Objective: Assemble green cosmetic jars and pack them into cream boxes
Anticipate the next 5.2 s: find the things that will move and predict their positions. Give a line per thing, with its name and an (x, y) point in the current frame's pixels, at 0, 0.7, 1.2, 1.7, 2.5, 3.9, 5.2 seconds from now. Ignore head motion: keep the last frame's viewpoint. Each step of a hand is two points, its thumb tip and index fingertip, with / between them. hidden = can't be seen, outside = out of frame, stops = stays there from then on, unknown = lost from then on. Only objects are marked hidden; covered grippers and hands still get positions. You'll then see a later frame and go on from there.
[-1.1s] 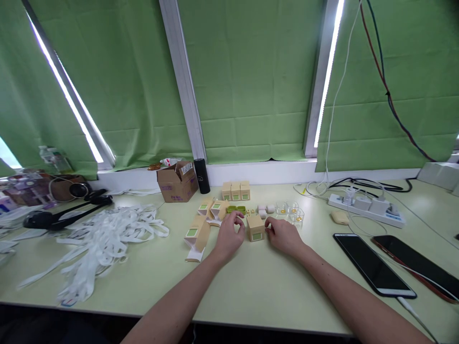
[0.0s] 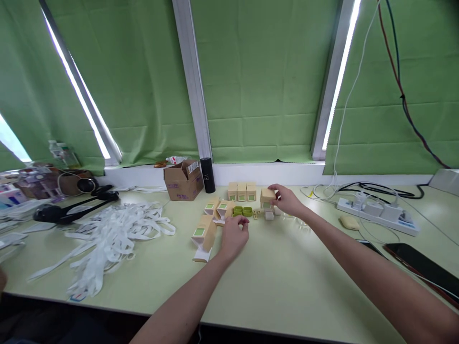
cream box with green label: (268, 199) (263, 196) (262, 192) stops
green jar lid: hidden hidden hidden hidden (239, 218) (268, 221) (247, 211)
left hand: (245, 226)/(249, 224) (247, 227)/(252, 226) (247, 227)/(252, 226) (247, 228)/(252, 227) (236, 222)/(237, 221) (262, 225)/(264, 215) (248, 213)/(244, 204)
right hand: (272, 202)/(268, 191) (269, 199)/(267, 194) (266, 199)/(262, 194) (266, 196)/(262, 192) (272, 233)/(268, 237) (274, 225)/(270, 212) (268, 231)/(260, 229)

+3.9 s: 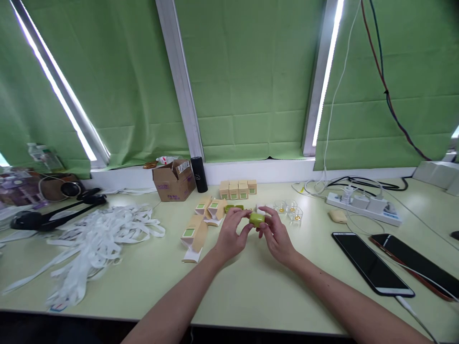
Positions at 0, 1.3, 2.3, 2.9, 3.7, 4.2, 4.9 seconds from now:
green jar lid: (257, 219) (237, 210) (237, 210) (243, 213) (250, 221) (252, 224) (252, 226)
left hand: (250, 223)/(253, 213) (237, 212)/(234, 203) (236, 213)/(233, 203) (245, 220)/(238, 207) (254, 232)/(248, 214) (256, 235)/(251, 216) (256, 237)/(253, 218)
right hand: (262, 222)/(259, 210) (258, 229)/(250, 227) (258, 231)/(253, 235) (262, 219)/(255, 216) (259, 223)/(253, 220) (260, 223)/(255, 225) (258, 224)/(255, 229)

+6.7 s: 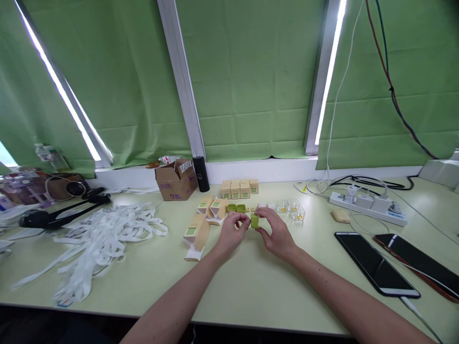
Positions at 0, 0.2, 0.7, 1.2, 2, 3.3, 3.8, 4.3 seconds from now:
left hand: (249, 220)/(250, 225) (249, 220)/(249, 225) (250, 220)/(250, 224) (251, 218)/(249, 222) (240, 215)/(241, 212) (251, 224)/(253, 211) stops

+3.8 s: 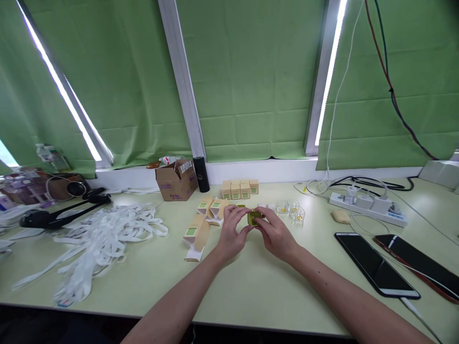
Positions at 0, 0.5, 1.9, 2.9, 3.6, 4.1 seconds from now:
green jar lid: (254, 218) (255, 217) (254, 220) (245, 212) stops
left hand: (251, 224)/(253, 212) (252, 222)/(252, 210) (255, 228)/(256, 213) (246, 217)/(244, 205) stops
right hand: (261, 225)/(250, 222) (260, 227)/(257, 211) (261, 220)/(255, 214) (269, 226)/(259, 220) (262, 215)/(264, 205) (263, 213)/(263, 210)

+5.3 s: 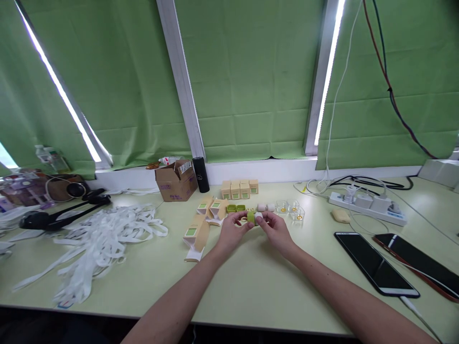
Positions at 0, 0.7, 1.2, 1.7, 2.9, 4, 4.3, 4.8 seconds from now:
right hand: (257, 217)/(256, 222) (256, 218)/(257, 227) (256, 219)/(255, 225) (257, 219)/(257, 226) (256, 228)/(253, 218) stops

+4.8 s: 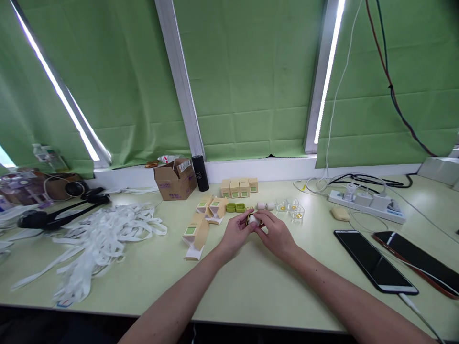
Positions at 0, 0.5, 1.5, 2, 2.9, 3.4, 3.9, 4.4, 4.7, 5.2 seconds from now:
green jar lid: (250, 217) (251, 218) (255, 217) (252, 217) (246, 211) (244, 209) (244, 210) (237, 206) stops
small gold ring fitting: hidden hidden (253, 221) (250, 220) (246, 214) (242, 211) (241, 211) (232, 207) stops
clear glass jar: (297, 216) (297, 216) (297, 216) (297, 216) (272, 222) (260, 225) (255, 226) (257, 214) stops
left hand: (258, 222)/(256, 209) (255, 220)/(255, 209) (247, 225)/(254, 212) (251, 223)/(252, 211) (248, 217)/(245, 207) (246, 215)/(242, 206) (245, 214)/(241, 206) (238, 208)/(235, 203) stops
right hand: (256, 224)/(251, 217) (254, 226)/(250, 213) (261, 211)/(260, 211) (261, 212)/(256, 216) (282, 225)/(275, 226) (271, 221)/(261, 212) (261, 234)/(257, 216) (258, 220)/(258, 208) (263, 227)/(248, 223) (258, 221)/(256, 209)

